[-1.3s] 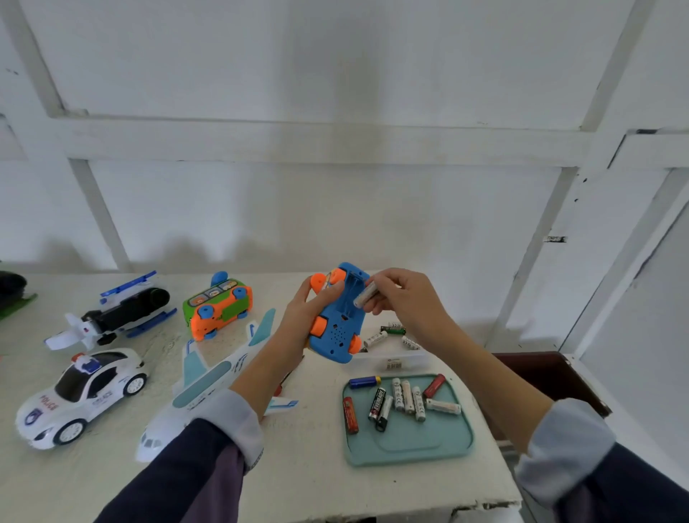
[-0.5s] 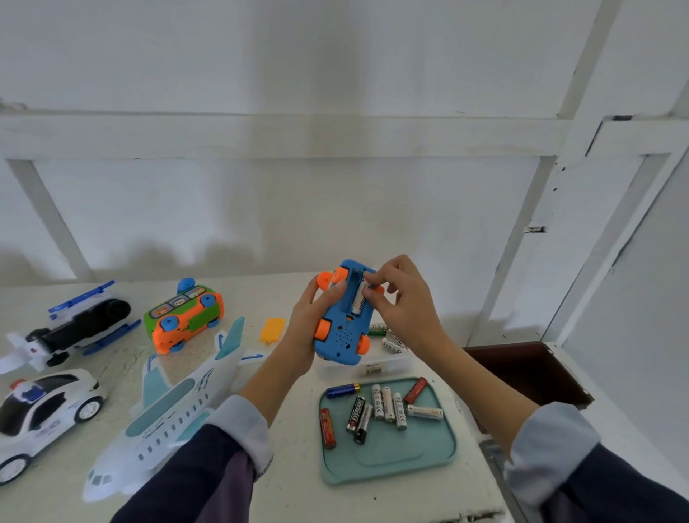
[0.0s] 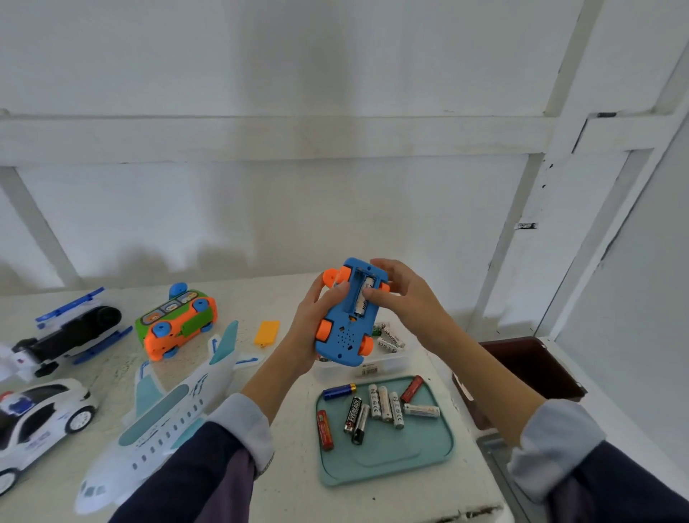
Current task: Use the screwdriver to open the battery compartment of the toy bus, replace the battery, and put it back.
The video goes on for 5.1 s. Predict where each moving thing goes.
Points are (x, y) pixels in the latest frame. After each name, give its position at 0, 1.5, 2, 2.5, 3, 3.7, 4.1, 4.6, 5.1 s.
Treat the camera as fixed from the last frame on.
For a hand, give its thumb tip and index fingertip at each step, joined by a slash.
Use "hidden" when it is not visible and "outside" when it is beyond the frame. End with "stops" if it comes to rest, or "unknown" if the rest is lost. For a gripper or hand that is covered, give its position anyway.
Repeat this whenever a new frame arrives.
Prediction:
yellow toy bus with blue base: (350, 313) (304, 320) (323, 313) (330, 311) (338, 315) (337, 329) (228, 307) (170, 342) (172, 329)
white battery: (364, 297) (316, 303) hidden hidden hidden (359, 306) (245, 289) (186, 321) (187, 308)
black battery: (353, 414) hidden hidden hidden (338, 291) (347, 302) (229, 285) (169, 320) (170, 307)
left hand: (354, 287)/(354, 281) (304, 289)/(313, 285) (322, 285)/(328, 277) (328, 285)/(335, 278) (337, 287)/(346, 281) (339, 299)/(352, 289) (224, 273)/(248, 268) (162, 306)/(191, 295) (163, 294)/(189, 285)
right hand: (362, 289)/(369, 262) (342, 385)/(350, 375) (325, 301)/(322, 283) (333, 307)/(330, 290) (331, 308)/(356, 254) (318, 320)/(356, 277) (307, 283)/(309, 282) (263, 352)/(262, 355) (272, 328)/(274, 327)

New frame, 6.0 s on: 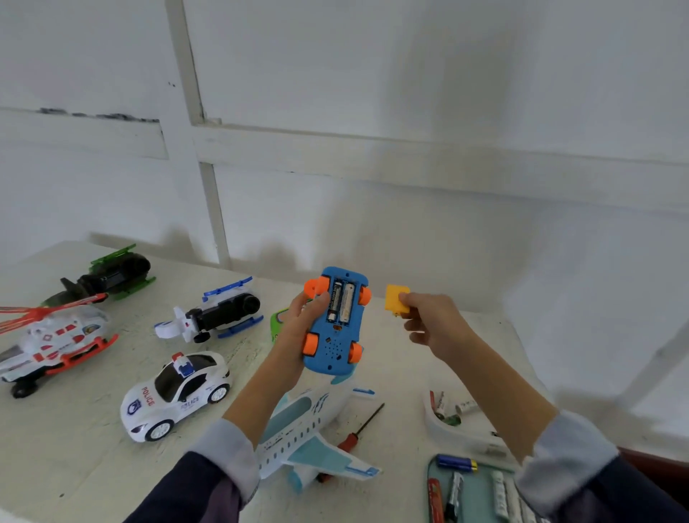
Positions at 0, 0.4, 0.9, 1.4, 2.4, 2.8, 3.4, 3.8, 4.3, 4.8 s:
yellow toy bus with blue base: (335, 320) (397, 325) (424, 338) (438, 342) (436, 343) (403, 334) (289, 339) (289, 352) (320, 340) (354, 332)
yellow battery cover: (397, 300) (413, 301) (441, 318) (450, 320) (442, 319) (408, 311) (289, 315) (291, 328) (321, 318) (362, 312)
red-handled screwdriver: (351, 440) (351, 440) (351, 440) (351, 440) (351, 440) (351, 440) (351, 440) (365, 452) (416, 416) (468, 339)
left hand: (334, 291)/(345, 287) (397, 294)/(384, 292) (426, 311)/(414, 305) (447, 333)/(420, 304) (448, 339)/(426, 314) (413, 329)/(392, 304) (294, 330)/(304, 311) (295, 342)/(306, 323) (329, 331)/(332, 314) (360, 325)/(343, 306)
right hand: (400, 298)/(401, 305) (417, 293)/(423, 316) (445, 307)/(447, 325) (451, 310)/(467, 330) (440, 348)/(473, 343) (416, 340)/(435, 340) (364, 427)/(346, 429) (366, 450)/(352, 454) (415, 431)/(395, 426) (481, 362)/(504, 361)

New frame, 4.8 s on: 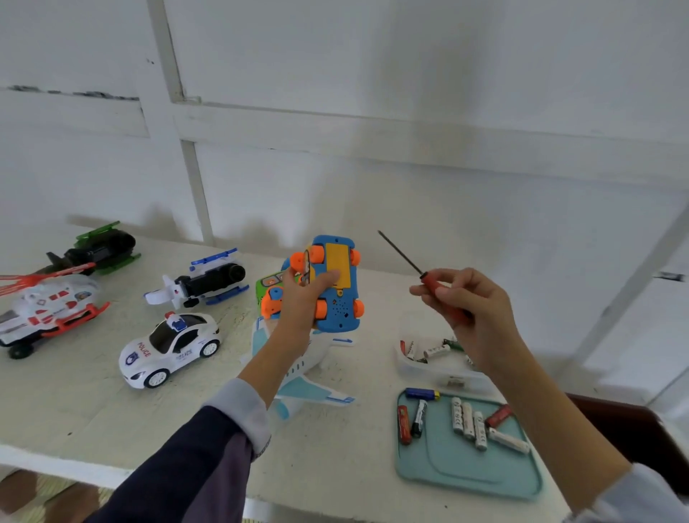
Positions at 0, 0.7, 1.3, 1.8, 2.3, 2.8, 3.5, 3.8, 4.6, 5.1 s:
yellow toy bus with blue base: (332, 284) (339, 275) (343, 278) (342, 277) (339, 274) (342, 274) (338, 277) (342, 276) (364, 277) (380, 271)
yellow battery cover: (338, 265) (350, 260) (354, 263) (354, 262) (357, 262) (360, 264) (357, 264) (361, 265) (380, 267) (387, 258)
red-handled screwdriver: (426, 278) (412, 310) (414, 311) (413, 310) (409, 303) (415, 292) (413, 296) (415, 294) (433, 294) (447, 300)
left hand: (337, 275)/(322, 263) (348, 270)/(314, 244) (351, 271)/(319, 248) (349, 271)/(317, 245) (359, 269)/(314, 242) (357, 270)/(310, 243) (364, 267)/(309, 243) (364, 271)/(310, 243) (387, 270)/(332, 245) (394, 240)/(356, 248)
right hand: (435, 295)/(452, 289) (428, 317)/(418, 310) (429, 317)/(418, 309) (428, 316)/(416, 308) (411, 303)/(415, 294) (429, 280)/(437, 268) (436, 290)/(449, 274) (438, 292)/(453, 271) (451, 291)/(466, 274) (476, 280)/(467, 307)

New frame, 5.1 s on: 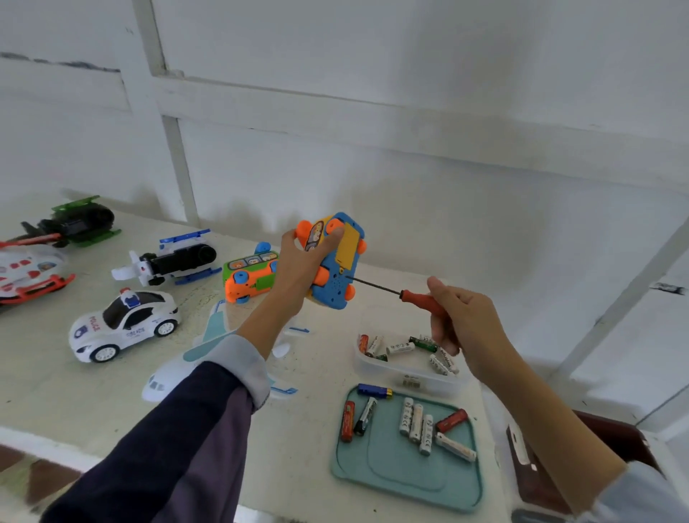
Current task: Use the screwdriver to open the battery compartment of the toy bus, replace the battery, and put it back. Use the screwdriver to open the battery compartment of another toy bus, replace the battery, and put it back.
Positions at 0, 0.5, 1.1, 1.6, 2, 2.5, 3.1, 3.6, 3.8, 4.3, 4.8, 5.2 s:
yellow toy bus with blue base: (335, 260) (339, 229) (337, 277) (310, 280) stops
red-handled screwdriver: (405, 295) (416, 283) (395, 284) (350, 257) (316, 263) (339, 245) (358, 255) (367, 259) (368, 259) (369, 261) (368, 268) (367, 258)
green toy bus with orange base: (251, 275) (251, 275) (251, 275) (251, 275) (262, 276) (283, 205) (307, 225) (315, 227) (315, 227) (317, 229) (308, 222) (309, 226)
left hand: (349, 227)/(320, 235) (360, 254)/(343, 207) (356, 295)/(353, 252) (282, 265)/(276, 222) (274, 278)/(270, 244) (288, 189)/(281, 181) (314, 210)/(296, 191) (324, 213)/(304, 191) (325, 213)/(304, 192) (326, 217)/(307, 195) (330, 219)/(299, 187) (330, 221)/(297, 190)
right hand: (431, 276)/(419, 304) (421, 287)/(401, 297) (394, 288)/(379, 298) (349, 264)/(335, 275) (312, 269)/(307, 283) (350, 246)/(344, 254) (368, 254)/(366, 259) (377, 259)/(374, 262) (379, 259)/(376, 263) (381, 262)/(378, 264) (398, 248)/(393, 273) (402, 241)/(394, 252)

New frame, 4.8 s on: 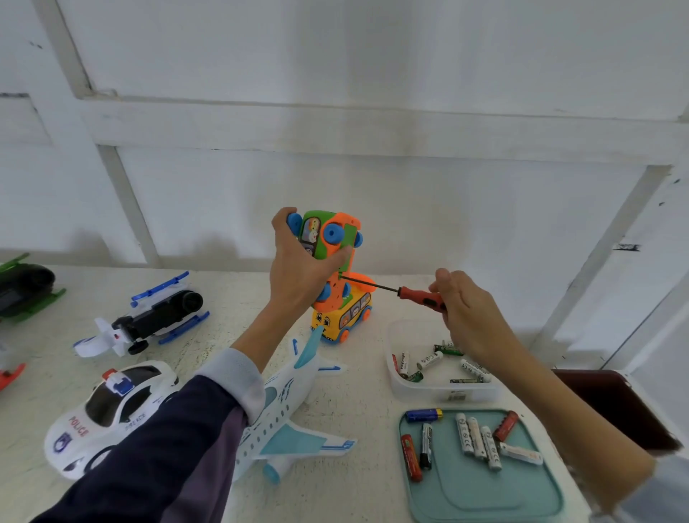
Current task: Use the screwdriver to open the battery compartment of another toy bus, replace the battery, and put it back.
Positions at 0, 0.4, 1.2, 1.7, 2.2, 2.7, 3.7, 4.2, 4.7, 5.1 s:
red-handled screwdriver: (403, 292) (403, 283) (421, 300) (429, 314) (395, 315) (392, 319) (375, 303) (367, 296) (372, 304) (380, 309)
green toy bus with orange base: (327, 254) (327, 257) (341, 265) (351, 269) (355, 283) (357, 291) (348, 281) (347, 284) (350, 288) (354, 290)
left hand: (353, 247)/(305, 214) (350, 248)/(301, 217) (365, 253)/(311, 225) (370, 256)/(317, 230) (360, 262)/(327, 246) (364, 266)/(333, 256) (345, 250)/(321, 262) (348, 253)/(321, 263) (352, 259)/(332, 271) (369, 253)/(346, 273)
right hand: (436, 268)/(428, 292) (440, 260)/(431, 272) (437, 289)/(424, 291) (434, 313)/(422, 287) (401, 307)/(375, 276) (395, 310)/(363, 274) (382, 318)/(361, 272) (383, 302)/(355, 271) (388, 306)/(356, 277) (383, 306)/(361, 274)

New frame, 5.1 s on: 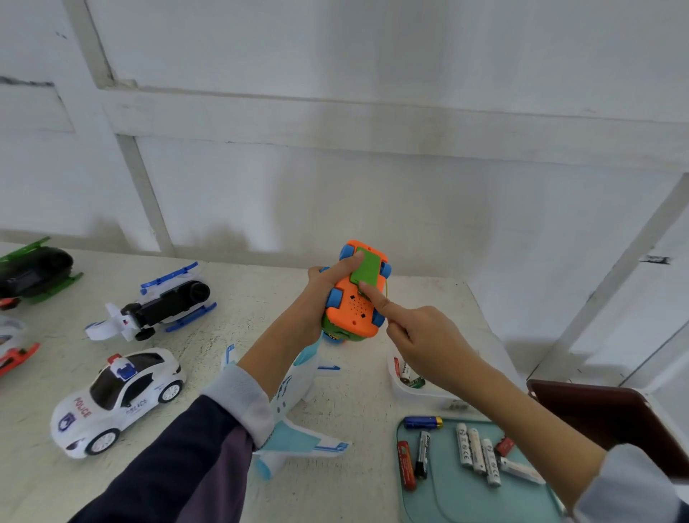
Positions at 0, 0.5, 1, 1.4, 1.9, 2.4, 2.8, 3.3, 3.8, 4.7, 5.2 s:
red-handled screwdriver: (382, 311) (392, 318) (403, 308) (404, 308) (409, 308) (415, 308) (421, 307) (424, 307) (443, 307) (463, 322) (458, 319)
green toy bus with orange base: (356, 290) (351, 286) (336, 265) (338, 264) (343, 266) (348, 267) (353, 268) (357, 272) (361, 269) (375, 277) (370, 279)
left hand: (374, 254)/(352, 272) (356, 267)/(328, 266) (360, 254)/(316, 221) (353, 251)/(316, 222) (361, 251)/(321, 223) (370, 251)/(327, 224) (357, 248)/(325, 237) (377, 251)/(332, 233) (387, 255)/(339, 226) (400, 264)/(346, 237) (396, 266)/(347, 236)
right hand: (385, 309)/(364, 275) (396, 320)/(375, 292) (404, 312)/(392, 305) (406, 311)/(393, 304) (411, 311)/(398, 303) (417, 312)/(403, 304) (422, 313)/(406, 304) (425, 314)/(412, 304) (460, 281)/(447, 309) (464, 309)/(452, 305) (448, 321)/(443, 298)

